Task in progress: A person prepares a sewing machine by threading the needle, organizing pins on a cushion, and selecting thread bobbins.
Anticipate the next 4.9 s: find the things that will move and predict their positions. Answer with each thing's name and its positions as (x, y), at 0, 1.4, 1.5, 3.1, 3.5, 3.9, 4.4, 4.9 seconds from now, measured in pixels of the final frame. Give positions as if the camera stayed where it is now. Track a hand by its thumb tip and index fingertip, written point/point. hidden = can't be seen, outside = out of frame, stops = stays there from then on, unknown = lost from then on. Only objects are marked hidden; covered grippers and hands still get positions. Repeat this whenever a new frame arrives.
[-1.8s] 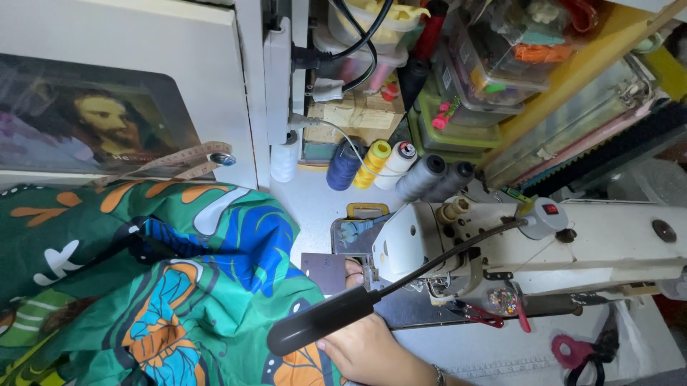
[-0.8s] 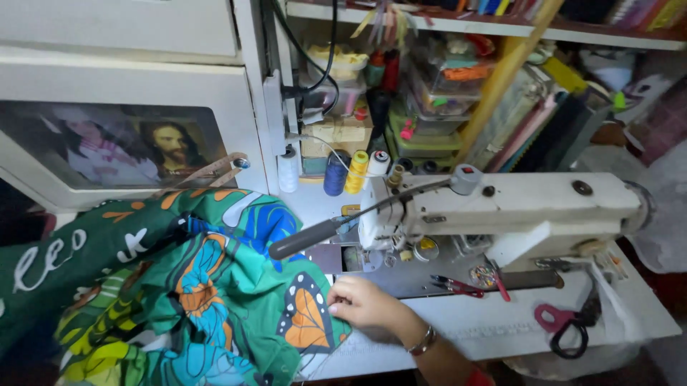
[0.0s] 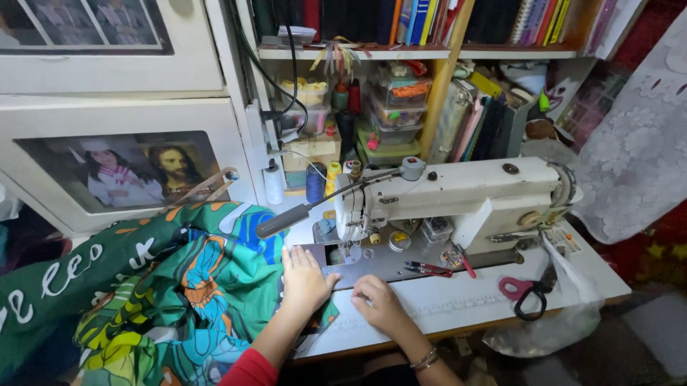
clear plastic tub with yellow and blue scraps: (302, 93) (308, 91) (329, 92) hidden (575, 253) stops
clear lidded box of thread spools: (303, 119) (303, 119) (303, 119) (303, 119) (303, 119) (304, 115) (343, 93) (468, 226)
left hand: (341, 273)/(306, 249) (314, 235)/(313, 231) (312, 237)/(312, 231) unknown
right hand: (355, 298)/(356, 301) (324, 95)/(325, 89) (347, 89)/(354, 94) (499, 145)/(500, 121) (334, 126)/(327, 104) (311, 117)/(314, 105) (359, 99)/(360, 79) (538, 255)/(530, 225)

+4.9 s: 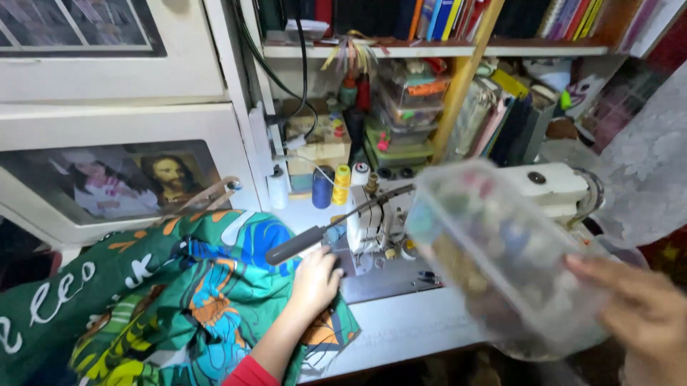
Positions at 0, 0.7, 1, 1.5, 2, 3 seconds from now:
clear lidded box of thread spools: (505, 255) (335, 307) (338, 304) (340, 310) (343, 313) (347, 315)
green thread spool: hidden hidden hidden hidden (322, 278) (272, 326)
left hand: (341, 272)/(335, 259) (346, 371)/(294, 316) (339, 359)/(300, 313) (339, 360)/(303, 318) (333, 287)/(321, 285) (241, 337)/(248, 327)
right hand: (585, 294)/(577, 259) (356, 361)/(354, 328) (364, 337)/(363, 310) (359, 283)/(362, 270) (350, 268)/(357, 258) (360, 289)/(363, 271)

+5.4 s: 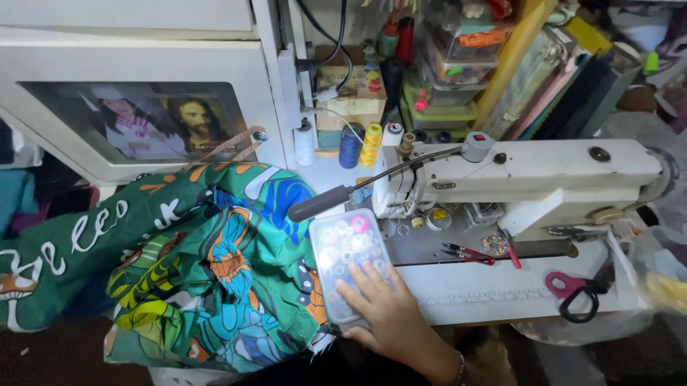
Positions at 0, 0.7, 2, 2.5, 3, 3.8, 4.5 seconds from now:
clear lidded box of thread spools: (352, 268) hidden (340, 58) (334, 68) (331, 70) (352, 68) (352, 68)
green thread spool: hidden (279, 265) hidden (293, 260) (327, 286) (416, 354) (477, 378)

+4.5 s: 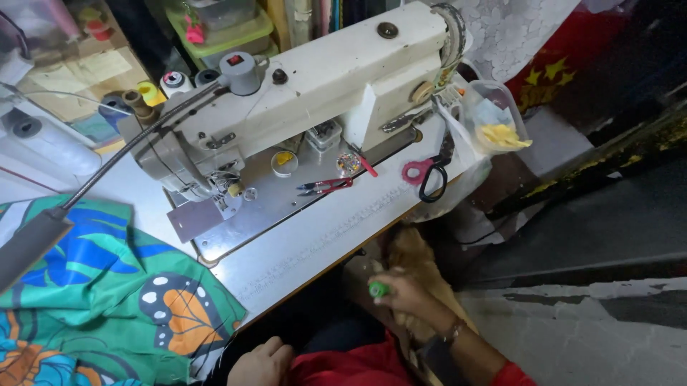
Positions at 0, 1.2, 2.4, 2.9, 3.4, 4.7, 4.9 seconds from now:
green thread spool: (379, 289) (367, 273) hidden hidden hidden hidden hidden
left hand: (294, 360)/(291, 361) (374, 288)/(369, 269) (347, 281)/(345, 288) unknown
right hand: (375, 299)/(370, 287) (371, 279)/(366, 272) unknown

